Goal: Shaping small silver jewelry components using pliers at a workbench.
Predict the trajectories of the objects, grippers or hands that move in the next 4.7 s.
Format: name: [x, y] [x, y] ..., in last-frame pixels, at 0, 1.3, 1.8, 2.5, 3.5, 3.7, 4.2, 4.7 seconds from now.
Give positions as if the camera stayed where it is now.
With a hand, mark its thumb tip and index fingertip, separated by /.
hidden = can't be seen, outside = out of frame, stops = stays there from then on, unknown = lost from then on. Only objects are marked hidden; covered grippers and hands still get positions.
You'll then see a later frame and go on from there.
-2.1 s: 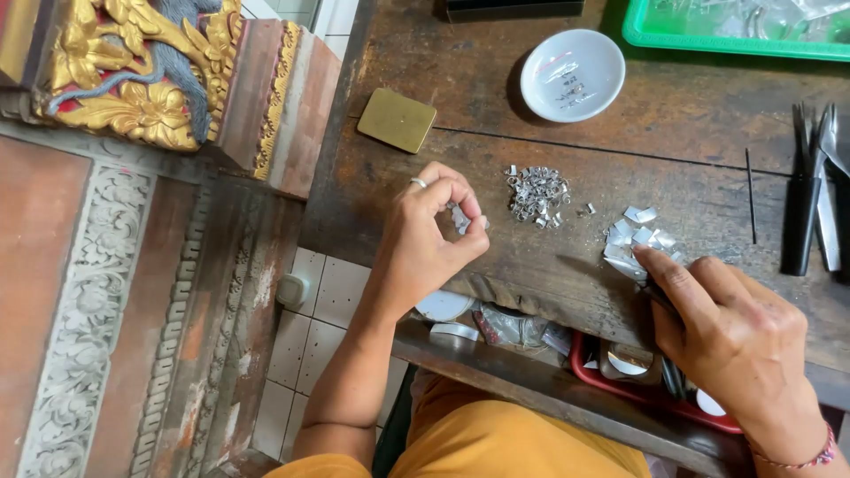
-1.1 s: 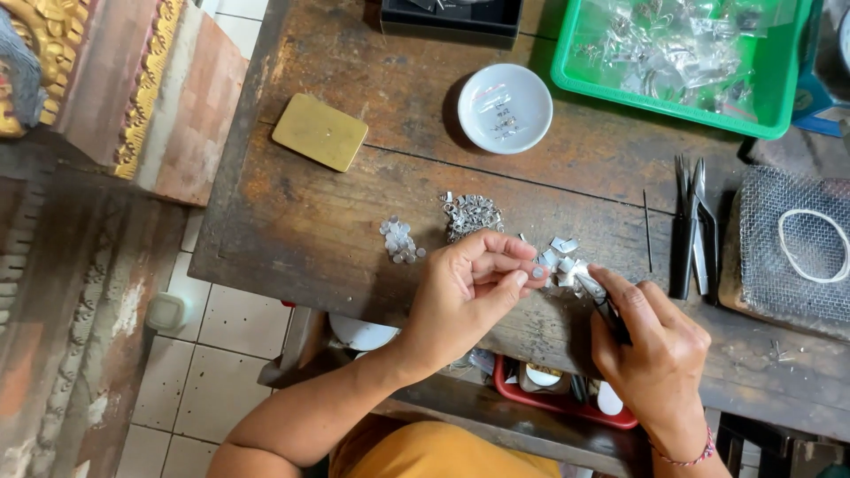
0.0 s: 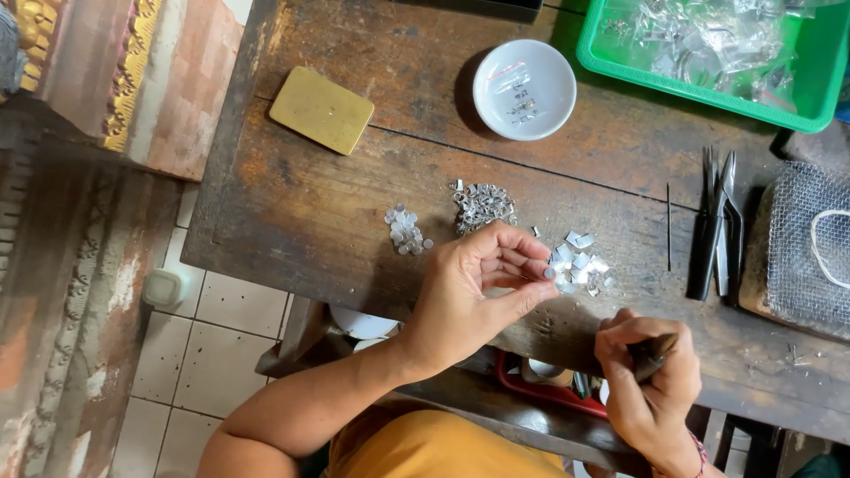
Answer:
black-handled metal snips: [648, 356] [644, 342] [609, 333] [597, 333] [597, 337] [597, 336] [597, 339] [598, 344]
small round silver disc: [550, 272] [556, 277] [566, 287] [567, 295] stops
left hand: [557, 294]/[545, 262] [550, 288]/[565, 254] [557, 287]/[566, 277] [563, 304]/[561, 282] [565, 306]/[558, 283] stops
right hand: [609, 337]/[620, 344] [625, 325]/[632, 301] [607, 324]/[596, 289] [602, 329]/[588, 288] [606, 336]/[587, 290] [604, 335]/[585, 292] [606, 340]/[582, 295] [602, 342]/[583, 300]

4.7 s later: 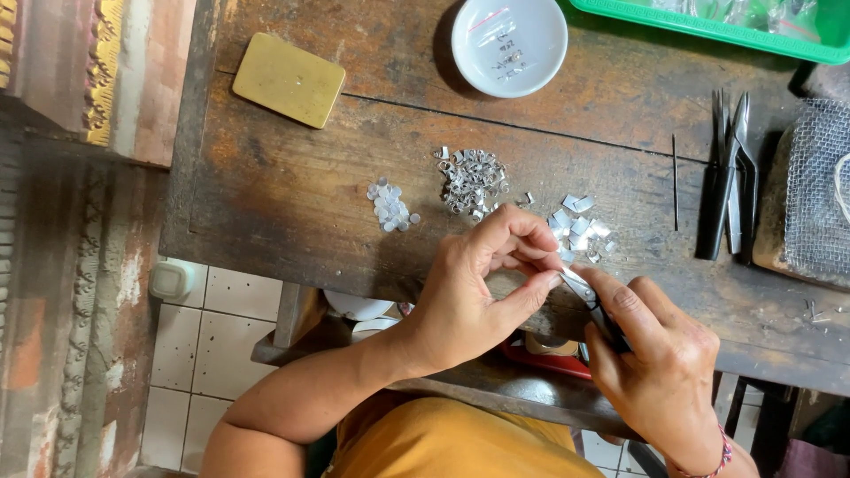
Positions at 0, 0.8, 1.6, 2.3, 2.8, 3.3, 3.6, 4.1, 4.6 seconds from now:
black-handled metal snips: [599, 313] [597, 312] [600, 316] hidden hidden [602, 311] [582, 327] [604, 315] [636, 291]
small round silver disc: [560, 272] [561, 271] [563, 266] hidden hidden hidden hidden hidden [549, 247]
left hand: [558, 279]/[546, 252] [556, 275]/[544, 254] [557, 275]/[563, 252] [547, 213]/[556, 215] [560, 220]/[565, 214] [551, 223]/[554, 223] [541, 232]/[542, 232] [548, 236]/[549, 235] [538, 251]/[543, 236]

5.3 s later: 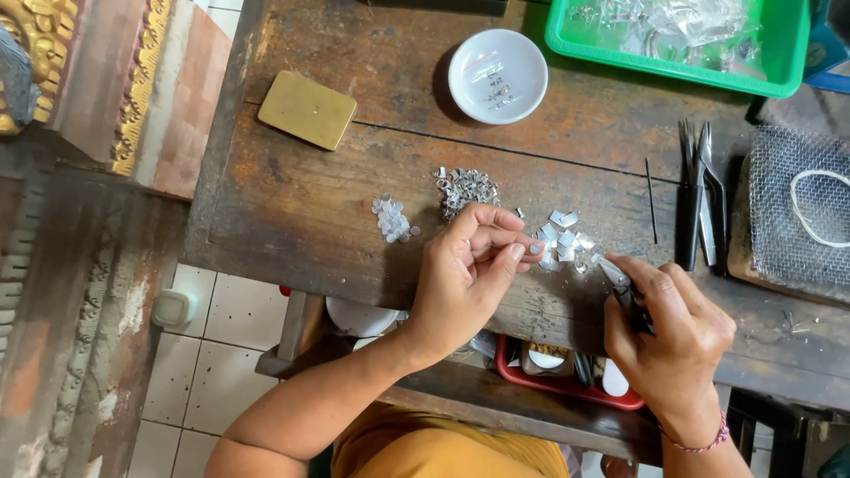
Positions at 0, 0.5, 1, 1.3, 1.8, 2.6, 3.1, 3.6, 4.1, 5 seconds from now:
black-handled metal snips: [630, 295] [622, 294] [620, 293] [622, 295] [619, 298] [622, 296] [712, 303] [623, 338] [559, 375] hidden
left hand: [521, 250]/[518, 236] [537, 266]/[545, 243] [538, 269]/[535, 240] [539, 269]/[531, 239] [539, 269]/[535, 243] [533, 270]/[529, 237] [537, 275]/[544, 249] [534, 264]/[534, 253] [540, 265]/[551, 260] [556, 256]/[571, 244]
right hand: [627, 286]/[615, 260] [623, 285]/[605, 257] [620, 285]/[603, 257] [619, 285]/[607, 258] [621, 286]/[606, 260] [622, 287]/[604, 258] [655, 299]/[670, 281] [592, 306]/[595, 309] [550, 327]/[547, 324] [536, 287]/[555, 317]

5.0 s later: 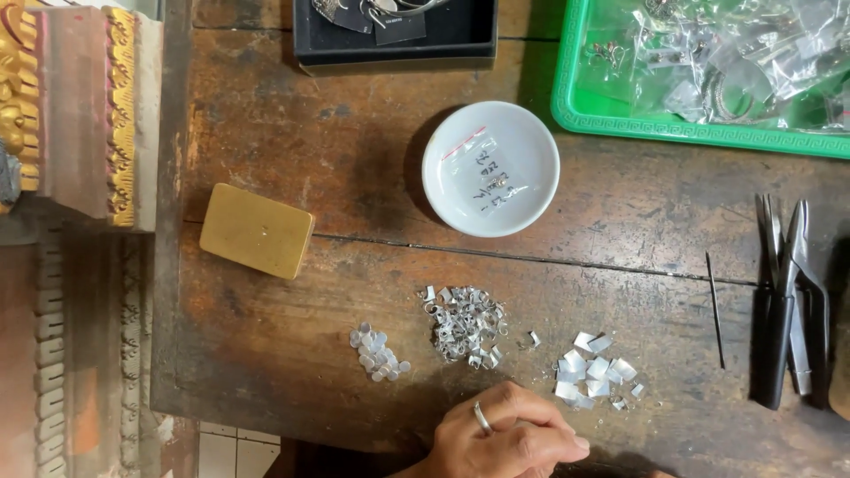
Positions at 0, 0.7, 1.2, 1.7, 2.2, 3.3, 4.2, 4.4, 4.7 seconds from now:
small round silver disc: hidden hidden hidden [558, 473] outside outside outside stops
left hand: [570, 447]/[589, 449] [581, 456]/[588, 454] [553, 474]/[568, 474] [545, 474]/[556, 461] outside outside/[513, 476] outside stops
right hand: [557, 384]/[581, 424] [586, 448]/outside outside outside outside/[629, 473] [653, 473]/[628, 451] [618, 477]/[592, 450] outside/[585, 449] outside/[585, 459]

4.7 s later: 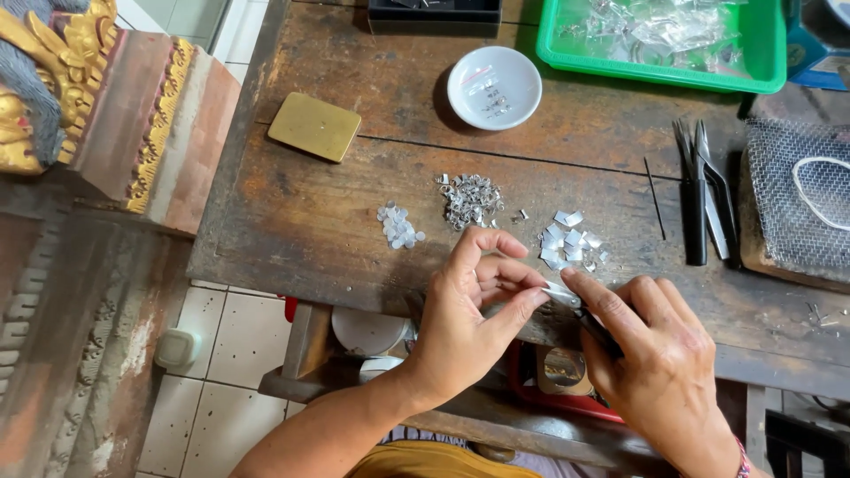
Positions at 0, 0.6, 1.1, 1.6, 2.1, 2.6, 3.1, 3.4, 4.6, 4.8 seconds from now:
black-handled metal snips: [586, 313] [584, 315] [585, 318] [587, 320] [586, 322] [586, 323] [588, 322] [589, 320] [624, 288] [624, 284]
left hand: [543, 293]/[521, 260] [545, 293]/[519, 262] [545, 295]/[519, 265] [546, 296]/[518, 266] [547, 296]/[517, 268] [544, 298]/[518, 268] [544, 298]/[523, 274] [545, 298]/[524, 277] [549, 294]/[516, 263] [536, 285]/[518, 256]
right hand: [577, 311]/[570, 273] [592, 317]/[567, 276] [593, 320]/[568, 277] [595, 319]/[568, 277] [594, 328]/[569, 283] [598, 325]/[568, 280] [598, 328]/[570, 282] [601, 327]/[571, 280] [631, 304]/[609, 254] [635, 295]/[614, 242]

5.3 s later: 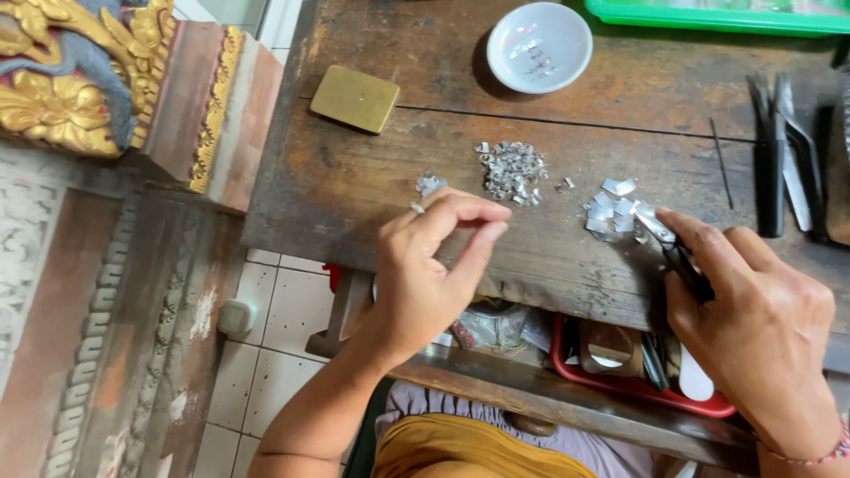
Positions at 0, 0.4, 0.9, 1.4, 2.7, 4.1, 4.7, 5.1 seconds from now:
black-handled metal snips: [675, 251] [688, 261] [694, 260] [747, 318] [551, 439] [547, 435] [543, 450] [537, 442]
small round silver disc: [506, 220] [416, 192] hidden hidden hidden hidden hidden hidden
left hand: [500, 227]/[502, 219] [405, 201]/[407, 173] [382, 191]/[385, 171] [391, 193]/[398, 181] [601, 191]/[610, 172] [534, 272]/[547, 265] [490, 317]/[522, 268] [531, 265]/[549, 249]
right hand: [689, 269]/[665, 210] [686, 276]/[671, 220] [689, 271]/[678, 217] [728, 286]/[720, 257] [523, 445]/[527, 402] [546, 399]/[535, 393] [545, 410]/[527, 404] [543, 395]/[525, 391]

